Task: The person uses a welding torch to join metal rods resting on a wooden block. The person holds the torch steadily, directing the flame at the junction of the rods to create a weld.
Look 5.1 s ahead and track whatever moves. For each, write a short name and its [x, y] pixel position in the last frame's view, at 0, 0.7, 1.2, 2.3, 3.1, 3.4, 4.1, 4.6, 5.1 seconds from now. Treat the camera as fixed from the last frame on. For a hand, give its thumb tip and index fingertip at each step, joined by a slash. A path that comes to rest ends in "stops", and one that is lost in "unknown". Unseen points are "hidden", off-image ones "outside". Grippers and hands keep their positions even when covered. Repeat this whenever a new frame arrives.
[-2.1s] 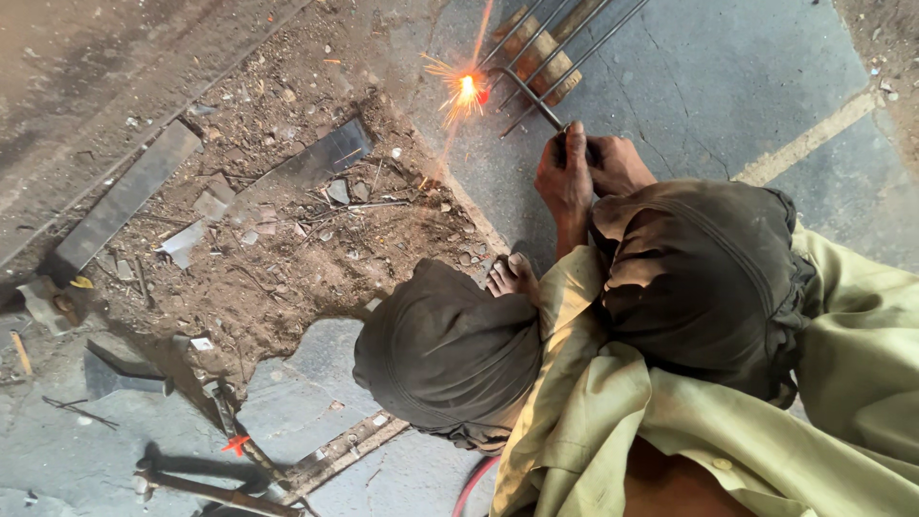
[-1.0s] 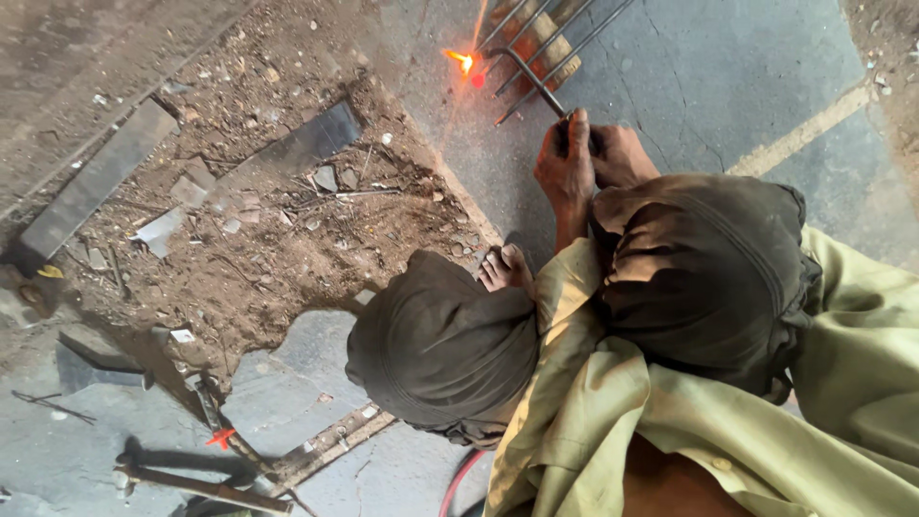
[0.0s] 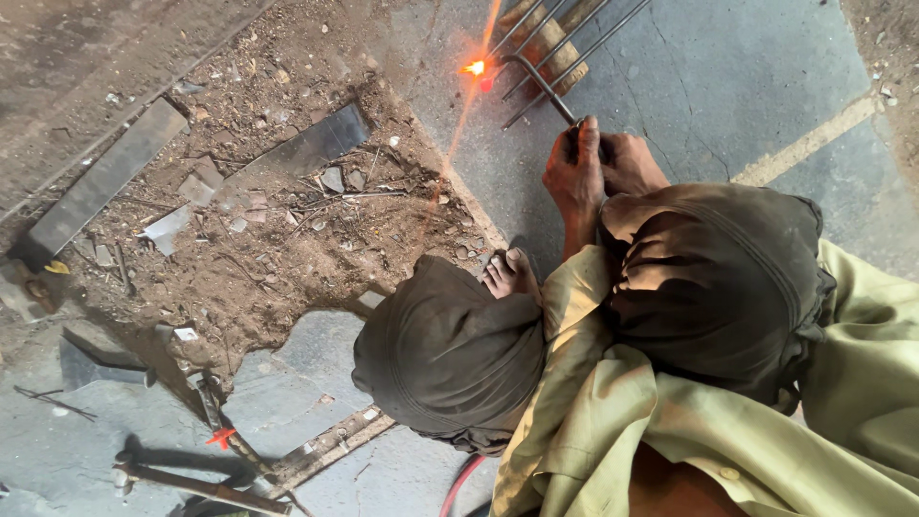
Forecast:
gas welding torch with bent nozzle: [564, 111] [566, 111] [589, 123] [575, 129] stops
left hand: [590, 120]/[585, 131] [591, 122]/[587, 132] [615, 127]/[608, 144] [607, 130]/[600, 150] [603, 132]/[595, 153] stops
right hand: [586, 163]/[592, 156] [588, 164]/[595, 159] [610, 174]/[617, 174] [602, 179]/[598, 163] [601, 182]/[599, 169] [601, 181]/[600, 168] [601, 182]/[601, 172] stops

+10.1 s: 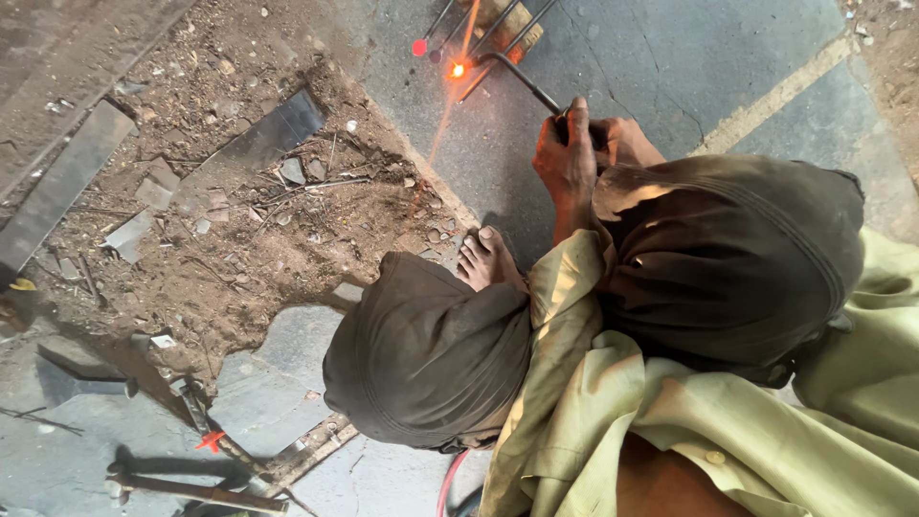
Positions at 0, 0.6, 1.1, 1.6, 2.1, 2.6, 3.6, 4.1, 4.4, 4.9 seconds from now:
left hand: [579, 102]/[575, 123] [578, 102]/[576, 123] [582, 101]/[578, 122] [582, 102]/[577, 122] [583, 101]/[578, 122] [583, 101]/[579, 123] [580, 103]/[576, 123] [603, 105]/[590, 126] [587, 101]/[576, 122] [588, 108]/[576, 128]

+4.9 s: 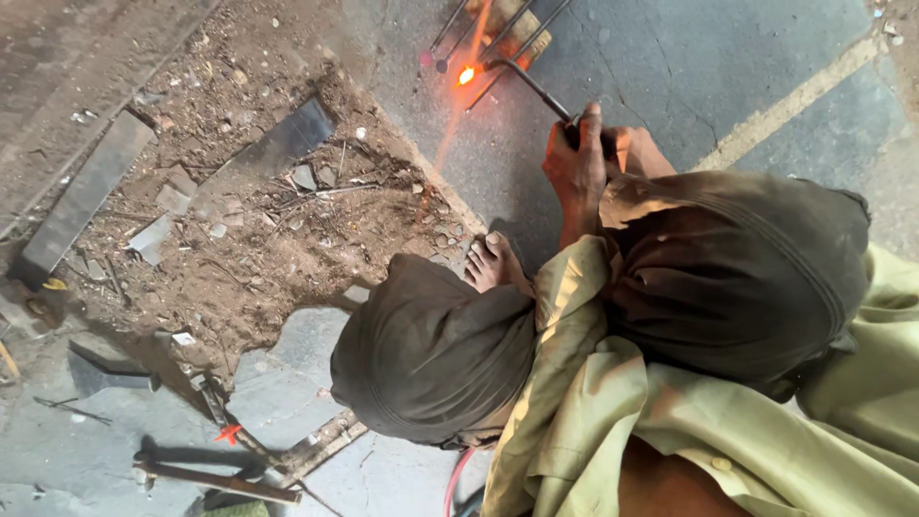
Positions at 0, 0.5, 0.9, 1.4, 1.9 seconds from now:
right hand: [583, 164]/[592, 159] [590, 170]/[599, 164] [599, 176]/[599, 162] [595, 165]/[600, 163] [593, 178]/[593, 165]

